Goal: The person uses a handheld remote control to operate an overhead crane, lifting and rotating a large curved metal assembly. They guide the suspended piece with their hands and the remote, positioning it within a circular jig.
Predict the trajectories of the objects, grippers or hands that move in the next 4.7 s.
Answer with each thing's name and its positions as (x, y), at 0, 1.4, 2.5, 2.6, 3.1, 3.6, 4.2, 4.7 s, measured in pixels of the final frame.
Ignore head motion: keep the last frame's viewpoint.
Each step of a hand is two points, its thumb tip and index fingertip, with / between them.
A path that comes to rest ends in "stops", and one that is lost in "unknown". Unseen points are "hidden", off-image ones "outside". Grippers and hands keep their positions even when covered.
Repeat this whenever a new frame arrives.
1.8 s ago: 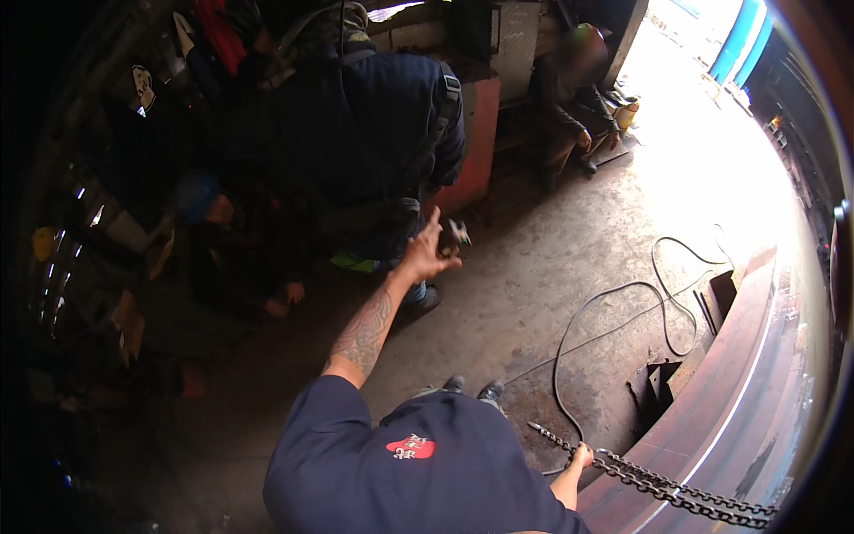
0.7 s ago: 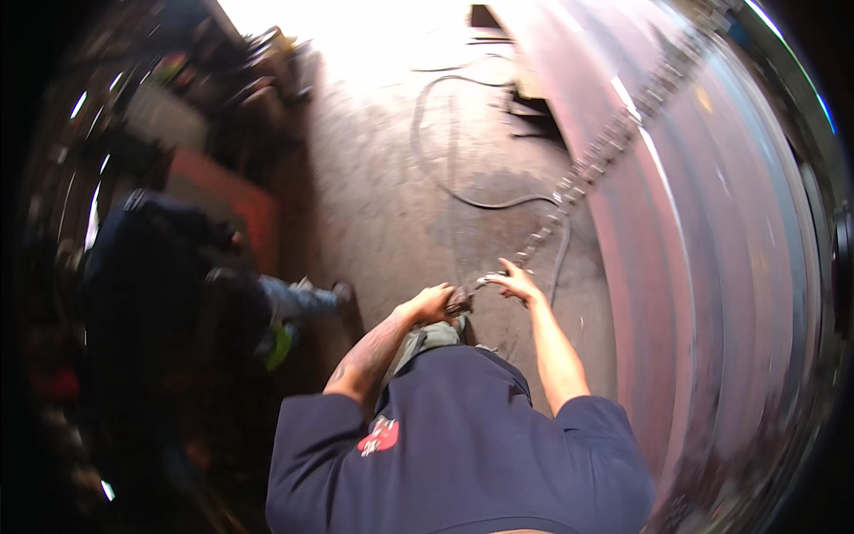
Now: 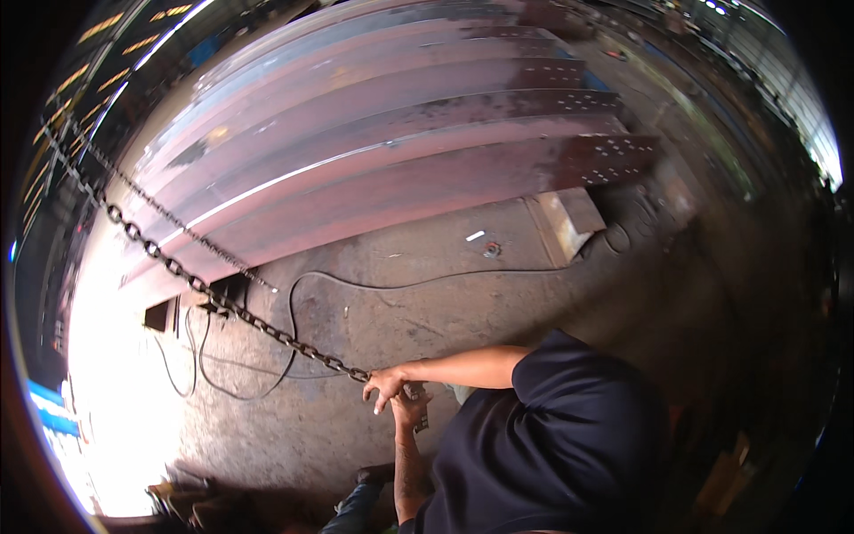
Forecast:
crane remote control: (418, 407) (711, 293) (686, 184) (676, 172) (623, 175) (587, 173) (558, 110) (557, 94)
lifting chain with hook: (200, 287) (678, 208) (623, 141) (626, 129) (594, 115) (575, 124) (581, 115) (577, 102)
left hand: (432, 397)/(411, 378) (717, 294)/(712, 277) (690, 180)/(683, 175) (676, 165)/(671, 160) (615, 160)/(610, 163) (576, 155)/(566, 161) (547, 87)/(539, 93) (549, 71)/(540, 78)
right hand: (380, 415)/(367, 401) (669, 337)/(658, 337) (703, 222)/(700, 222) (700, 205)/(696, 204) (665, 167)/(658, 161) (649, 149)/(642, 145) (666, 164)/(661, 161) (670, 163)/(666, 159)

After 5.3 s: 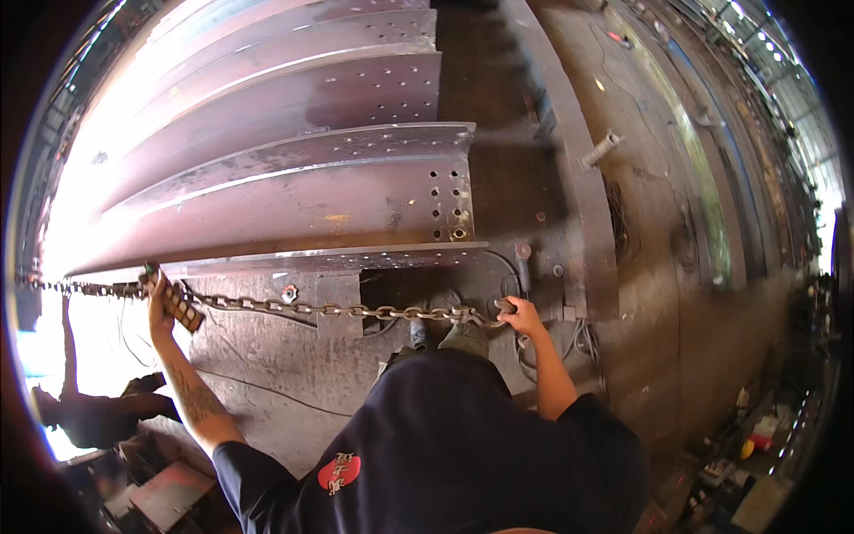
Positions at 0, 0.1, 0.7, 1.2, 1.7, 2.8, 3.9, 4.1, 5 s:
crane remote control: (173, 302) (187, 313) (263, 331) (315, 334) (344, 344) (304, 348) (228, 384) (238, 377) (320, 367)
lifting chain with hook: (254, 306) (258, 308) (306, 304) (349, 302) (357, 323) (247, 343) (273, 360) (279, 358) (336, 343)
left hand: (162, 271)/(165, 267) (175, 288)/(178, 285) (252, 313)/(239, 307) (310, 316)/(287, 313) (339, 329)/(311, 326) (297, 323)/(275, 329) (210, 358)/(195, 363) (224, 353)/(210, 355) (310, 350)/(300, 353)
right hand: (500, 318)/(503, 304) (499, 320)/(502, 304) (520, 307)/(528, 303) (522, 295)/(528, 289) (505, 298)/(511, 296) (499, 306)/(496, 296) (474, 312)/(470, 301) (477, 311)/(475, 303) (496, 303)/(500, 300)

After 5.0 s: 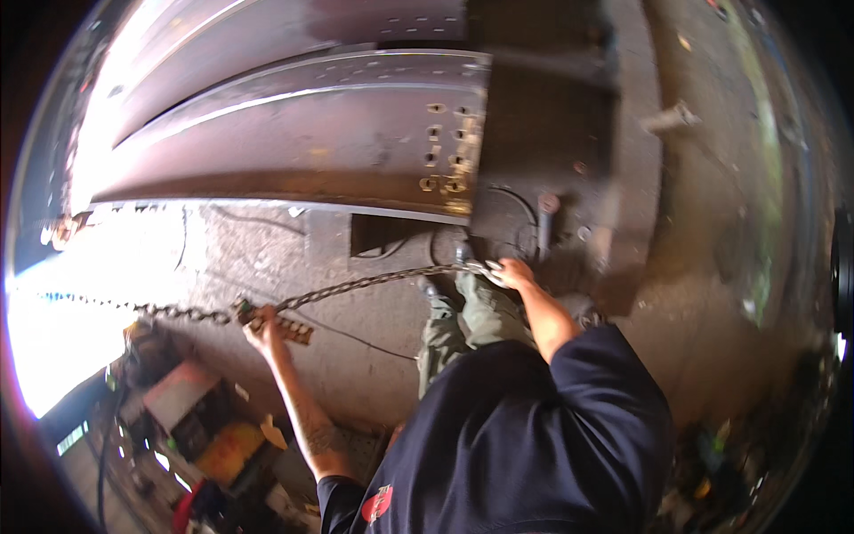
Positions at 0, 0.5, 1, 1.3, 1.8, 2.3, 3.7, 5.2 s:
crane remote control: (279, 324) (306, 307) (280, 307) (272, 308) (233, 306) (227, 311) (296, 291) (332, 280)
lifting chain with hook: (300, 299) (250, 294) (232, 299) (223, 304) (189, 298) (187, 308) (250, 273) (264, 265)
left hand: (270, 309)/(262, 309) (303, 290)/(280, 286) (273, 288)/(257, 288) (263, 293)/(251, 294) (224, 287)/(217, 290) (218, 294)/(214, 296) (294, 275)/(283, 274) (332, 264)/(313, 258)
right hand: (493, 272)/(501, 269) (515, 265)/(522, 258) (499, 268)/(506, 253) (503, 270)/(512, 257) (468, 273)/(478, 259) (454, 266)/(462, 254) (534, 257)/(542, 258) (474, 206)/(474, 191)

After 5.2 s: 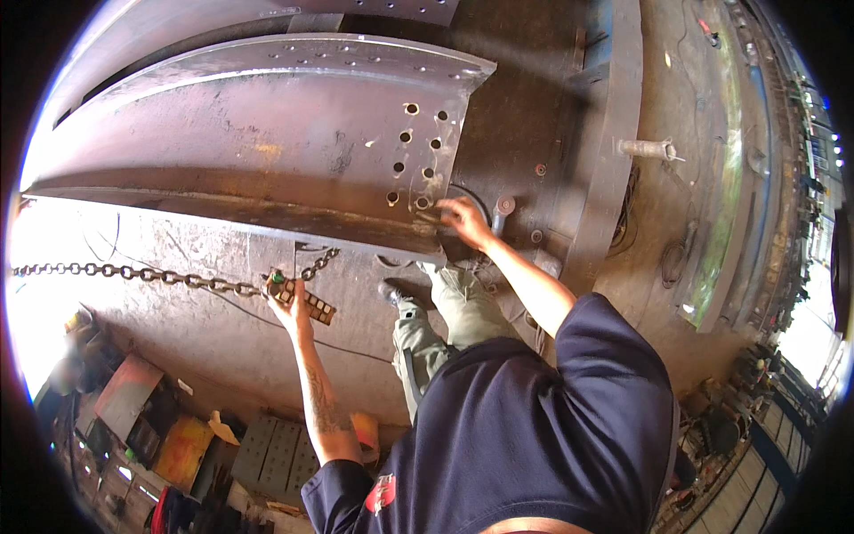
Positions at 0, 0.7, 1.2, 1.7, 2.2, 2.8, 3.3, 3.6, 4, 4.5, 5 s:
crane remote control: (300, 299) (314, 344) (332, 359) (399, 369) (468, 375) (464, 386) stops
left hand: (300, 282)/(275, 275) (304, 326)/(293, 319) (319, 347)/(314, 336) (389, 356)/(392, 350) (460, 358)/(467, 356) (450, 370)/(461, 363) (444, 379)/(451, 369) (449, 369)/(457, 362) (447, 371)/(455, 361) (436, 370)/(447, 361) (441, 378)/(449, 370)
right hand: (447, 216)/(447, 200) (470, 288)/(477, 275) (359, 365)/(355, 325) (405, 383)/(403, 350) (473, 404)/(468, 374) (473, 421)/(464, 389) (469, 419)/(460, 384) (473, 418)/(465, 388) (472, 414)/(462, 385) (465, 412)/(454, 387) (464, 414)/(453, 385)

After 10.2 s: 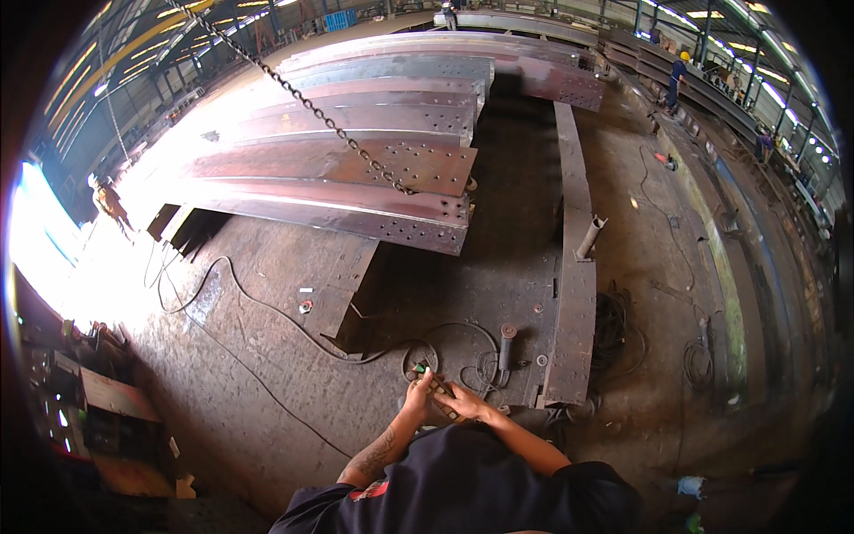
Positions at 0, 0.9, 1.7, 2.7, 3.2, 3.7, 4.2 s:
crane remote control: (438, 390) (440, 392) (438, 391) (482, 389) (513, 399) (515, 410) (510, 415)
left hand: (428, 371)/(438, 375) (426, 375)/(435, 380) (430, 373)/(436, 376) (420, 376)/(426, 380) (417, 373)/(421, 379) (408, 322)/(401, 319) (371, 193)/(355, 194)
right hand: (435, 396)/(437, 384) (436, 400)/(438, 386) (436, 396)/(439, 385) (477, 394)/(477, 383) (508, 409)/(511, 392) (512, 409)/(510, 410) (509, 404)/(509, 409)

